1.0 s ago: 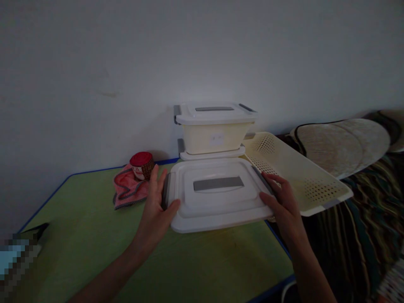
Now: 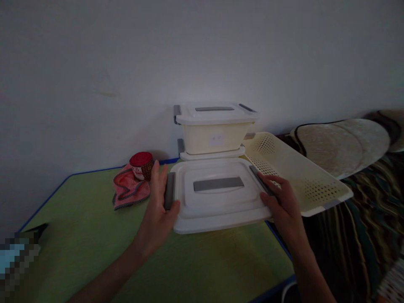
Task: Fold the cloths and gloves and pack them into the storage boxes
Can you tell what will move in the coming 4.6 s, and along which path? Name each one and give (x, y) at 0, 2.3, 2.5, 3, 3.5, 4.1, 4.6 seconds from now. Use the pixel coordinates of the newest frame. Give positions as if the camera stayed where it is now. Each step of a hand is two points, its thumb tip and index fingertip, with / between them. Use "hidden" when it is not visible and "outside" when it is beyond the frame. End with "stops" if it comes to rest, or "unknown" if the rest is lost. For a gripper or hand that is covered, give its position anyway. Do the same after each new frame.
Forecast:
cream storage box with latched white lid: (220, 196) (220, 198) (220, 198) (220, 198) (220, 198) (220, 214) (221, 214)
cream storage box with grey latches: (215, 136) (215, 135) (216, 136) (228, 158) (230, 190) (230, 195) (238, 193)
white box lid with grey handle: (215, 112) (215, 111) (216, 110) (231, 115) (232, 145) (232, 150) (242, 137)
left hand: (180, 198)/(154, 162) (199, 152)/(191, 130) (198, 149)/(192, 129) (190, 175)/(185, 149) (191, 203)/(185, 175) (190, 217)/(176, 174) (190, 220)/(181, 179)
right hand: (261, 191)/(265, 179) (230, 146)/(233, 135) (232, 145)/(236, 133) (247, 172)/(253, 153) (253, 199)/(256, 178) (261, 203)/(258, 178) (274, 197)/(267, 180)

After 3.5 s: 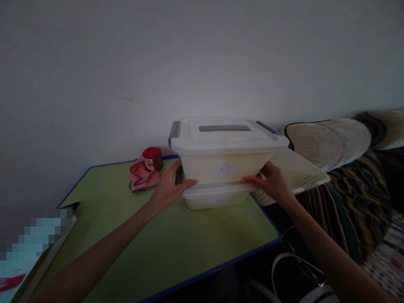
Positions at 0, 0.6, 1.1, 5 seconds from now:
cream storage box with latched white lid: (217, 194) (219, 197) (220, 196) (214, 128)
cream storage box with grey latches: (225, 165) (225, 170) (230, 165) (220, 92)
white box lid with grey handle: (225, 133) (226, 137) (231, 126) (221, 67)
left hand: (197, 178)/(192, 159) (196, 188)/(184, 161) (197, 185)/(189, 162) (202, 111)/(194, 101)
right hand: (243, 176)/(247, 163) (250, 180)/(249, 164) (258, 173)/(254, 163) unknown

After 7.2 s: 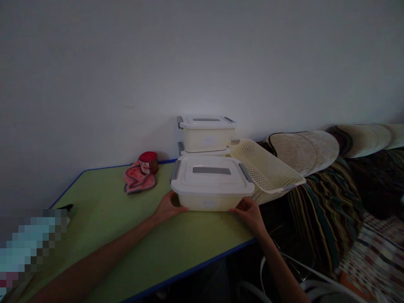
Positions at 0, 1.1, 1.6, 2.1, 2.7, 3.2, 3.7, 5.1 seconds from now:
cream storage box with grey latches: (211, 197) (210, 199) (210, 199) (209, 200) (209, 200) (209, 200) (210, 200) (209, 185)
left hand: (188, 207)/(186, 190) (179, 163)/(180, 157) (181, 171)/(180, 157) (181, 171)/(180, 157) (181, 171)/(180, 157) (180, 171)/(181, 157) (179, 171)/(181, 158) (173, 191)/(178, 168)
right hand: (229, 210)/(233, 200) (242, 165)/(237, 161) (237, 173)/(234, 157) (239, 173)/(237, 156) (242, 169)/(235, 160) (239, 173)/(235, 159) (239, 173)/(235, 159) (243, 195)/(244, 177)

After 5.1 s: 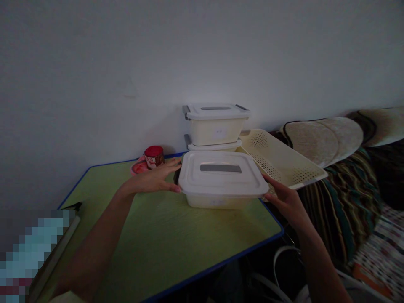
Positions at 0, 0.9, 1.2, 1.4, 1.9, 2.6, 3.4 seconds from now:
white box lid with grey handle: (221, 172) (228, 146) (229, 121) (225, 116) (219, 109) stops
left hand: (183, 190)/(187, 164) (188, 176)/(185, 133) (199, 144)/(195, 112) (201, 130)/(198, 112) (198, 116)/(196, 111) (198, 110)/(195, 110) (196, 112)/(195, 113)
right hand: (261, 193)/(261, 173) (276, 172)/(277, 148) (267, 137)/(267, 118) (260, 125)/(256, 114) (249, 110)/(245, 109) (247, 109)/(243, 110) (250, 109)/(250, 106)

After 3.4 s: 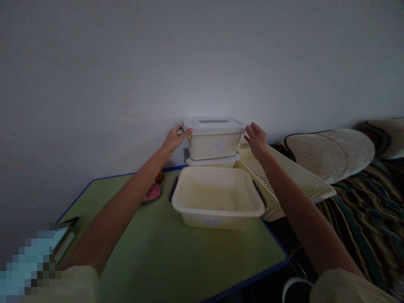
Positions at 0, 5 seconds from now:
right hand: (245, 124)/(246, 122) (250, 213)/(237, 196)

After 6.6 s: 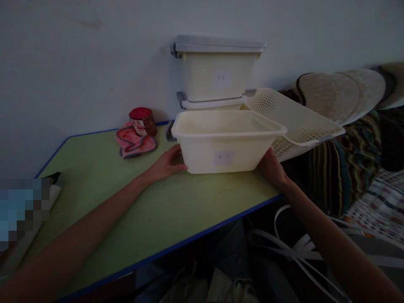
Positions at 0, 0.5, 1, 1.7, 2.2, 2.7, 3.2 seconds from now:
cream storage box with grey latches: (224, 141) (224, 140) (226, 139) (228, 133) stops
left hand: (188, 167)/(189, 146) (191, 168)/(190, 150) (192, 168)/(189, 147) (191, 169)/(188, 146) (191, 170)/(189, 146) (191, 169)/(190, 148) (169, 156)/(170, 143)
right hand: (268, 144)/(244, 137) (267, 143)/(249, 135) (268, 142)/(254, 132) (269, 141)/(253, 133) (263, 142)/(252, 135) unknown

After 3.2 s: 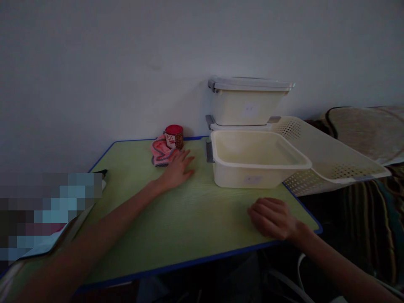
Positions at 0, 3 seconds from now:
pink cloth with grey trim: (163, 152) (170, 170)
right hand: (253, 210)/(250, 216) (192, 183)/(186, 182)

